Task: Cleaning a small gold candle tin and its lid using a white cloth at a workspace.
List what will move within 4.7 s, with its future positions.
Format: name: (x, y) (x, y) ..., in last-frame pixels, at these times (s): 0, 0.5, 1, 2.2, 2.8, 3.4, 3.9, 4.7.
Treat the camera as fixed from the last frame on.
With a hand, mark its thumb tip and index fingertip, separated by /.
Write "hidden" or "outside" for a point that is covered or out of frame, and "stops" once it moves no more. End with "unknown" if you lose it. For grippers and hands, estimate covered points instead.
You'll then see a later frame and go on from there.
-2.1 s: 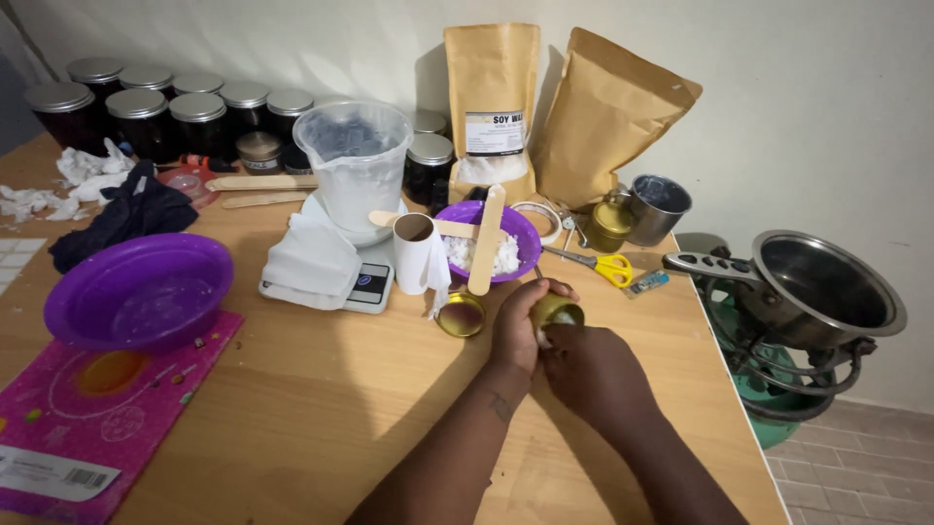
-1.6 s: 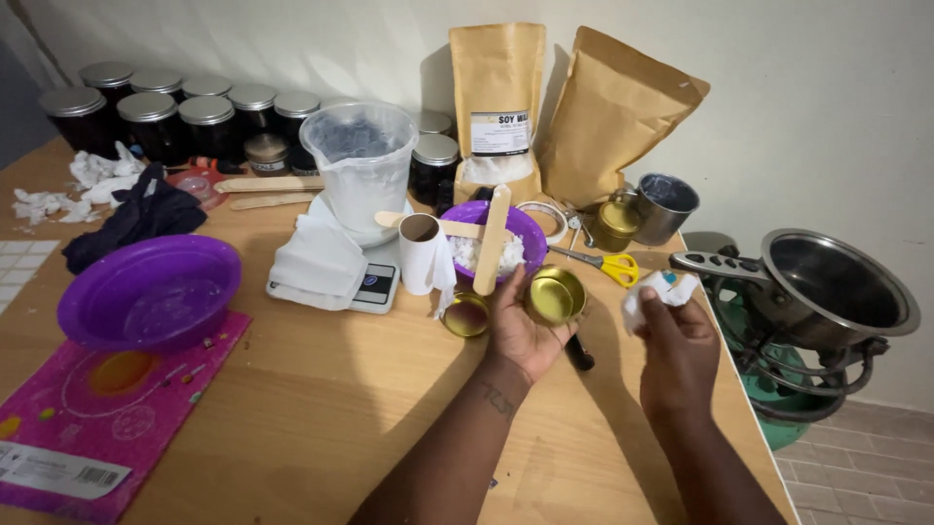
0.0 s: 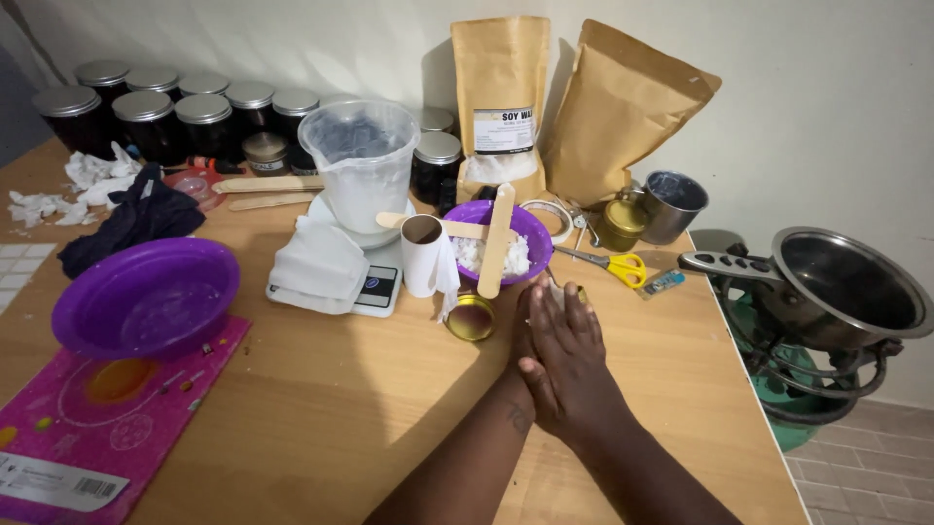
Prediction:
small gold candle tin: (574, 321) (582, 322) (579, 317) hidden (599, 314) (578, 319) (587, 318) (603, 316)
small white cloth: (556, 293) (589, 293) (596, 298) hidden (610, 294) (591, 299) (597, 294) (608, 286)
left hand: (549, 291)/(550, 304) (564, 290)/(561, 303) (548, 274)/(579, 284) (537, 265)/(572, 277) (579, 272)/(599, 284) (530, 268)/(584, 285) (607, 289)/(597, 292) (584, 294)/(599, 274)
right hand: (530, 361)/(542, 290) (573, 326)/(589, 274) (602, 314)/(608, 267) (552, 344)/(558, 277) (585, 322)/(612, 274) (552, 340)/(600, 263) (590, 325)/(593, 283) (569, 342)/(611, 261)

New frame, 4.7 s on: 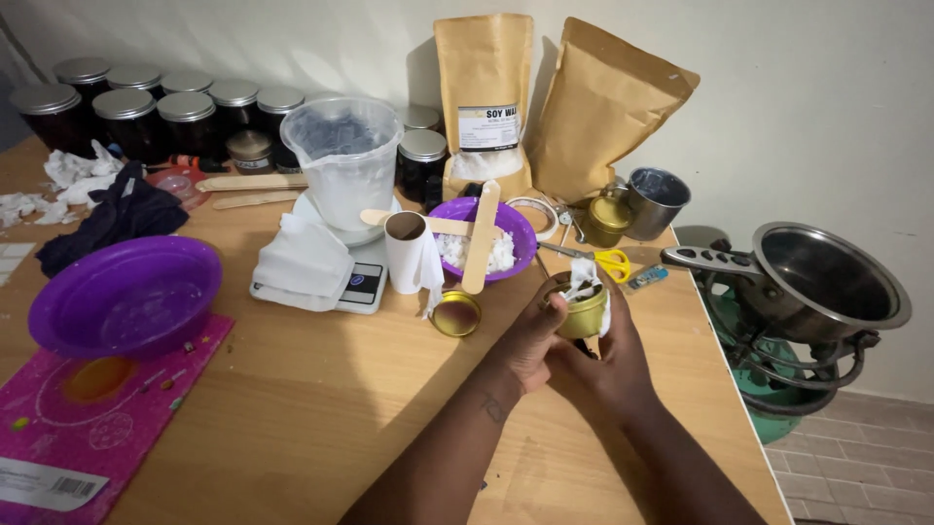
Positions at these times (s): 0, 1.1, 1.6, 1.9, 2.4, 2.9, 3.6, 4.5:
small gold candle tin: (581, 311) (599, 297) (583, 304) (581, 294) (574, 289) (586, 328) (591, 286) (587, 291)
small white cloth: (585, 281) (609, 276) (610, 295) (647, 315) (643, 291) (587, 287) (654, 293) (609, 319)
left hand: (562, 289)/(578, 270) (595, 289)/(587, 283) (595, 306)/(577, 276) (606, 334)/(579, 262) (594, 308)/(579, 275) (600, 364)/(607, 309) (595, 297)/(582, 277) (600, 315)/(574, 259)
right hand: (548, 337)/(588, 257) (644, 301)/(619, 257) (623, 296)/(600, 286) (689, 294)/(670, 291) (658, 304)/(671, 280) (591, 310)/(593, 301) (651, 291)/(669, 303) (625, 290)/(610, 268)

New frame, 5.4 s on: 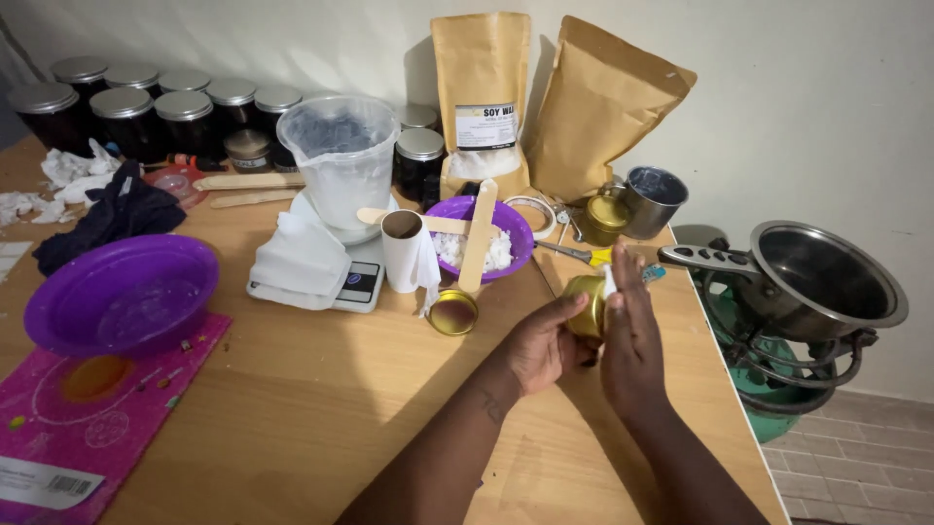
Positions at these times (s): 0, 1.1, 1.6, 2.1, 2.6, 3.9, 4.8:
small gold candle tin: (585, 306) (568, 308) (550, 287) (560, 282) (560, 283) (623, 293) (594, 298)
gold tin lid: (452, 312) (452, 312) (452, 312) (452, 312) (452, 312) (512, 311) (569, 308)
small white cloth: (609, 284) hidden hidden (625, 266) hidden (579, 267) (579, 267)
left hand: (585, 290)/(593, 297) (544, 270)/(590, 305) (568, 310)/(531, 252) (574, 312)/(543, 260) (577, 290)/(554, 280) (537, 344)/(534, 320) (564, 308)/(556, 269)
right hand: (613, 298)/(613, 245) (651, 284)/(637, 283) (629, 300)/(615, 276) (605, 301)/(614, 272) (573, 320)/(574, 303) (614, 284)/(630, 258) (593, 292)/(594, 274)

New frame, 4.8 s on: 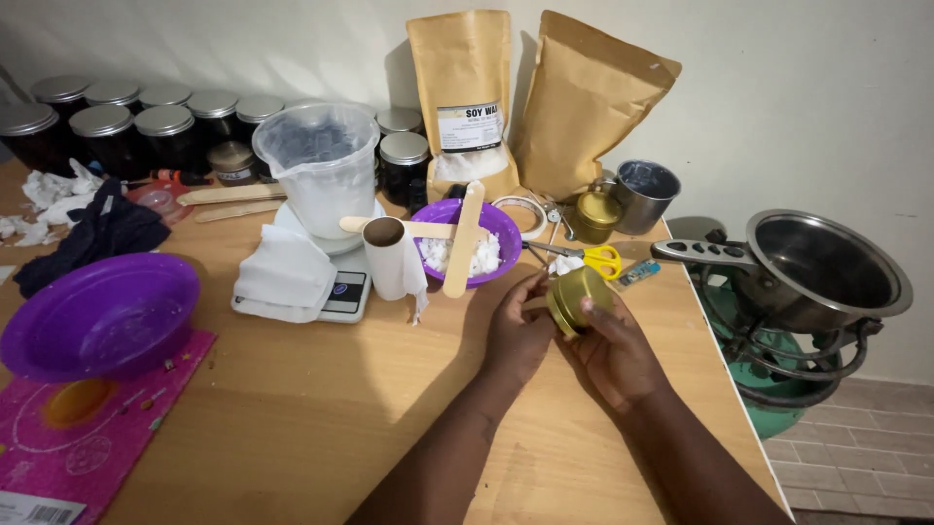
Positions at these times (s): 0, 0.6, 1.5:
small gold candle tin: (584, 299) (555, 300) (549, 301)
gold tin lid: (558, 311) (525, 300) (531, 296)
left hand: (555, 310)/(546, 270) (508, 269)/(538, 267) (529, 274)/(555, 257)
right hand: (582, 293)/(583, 274) (546, 327)/(579, 271) (539, 338)/(565, 279)

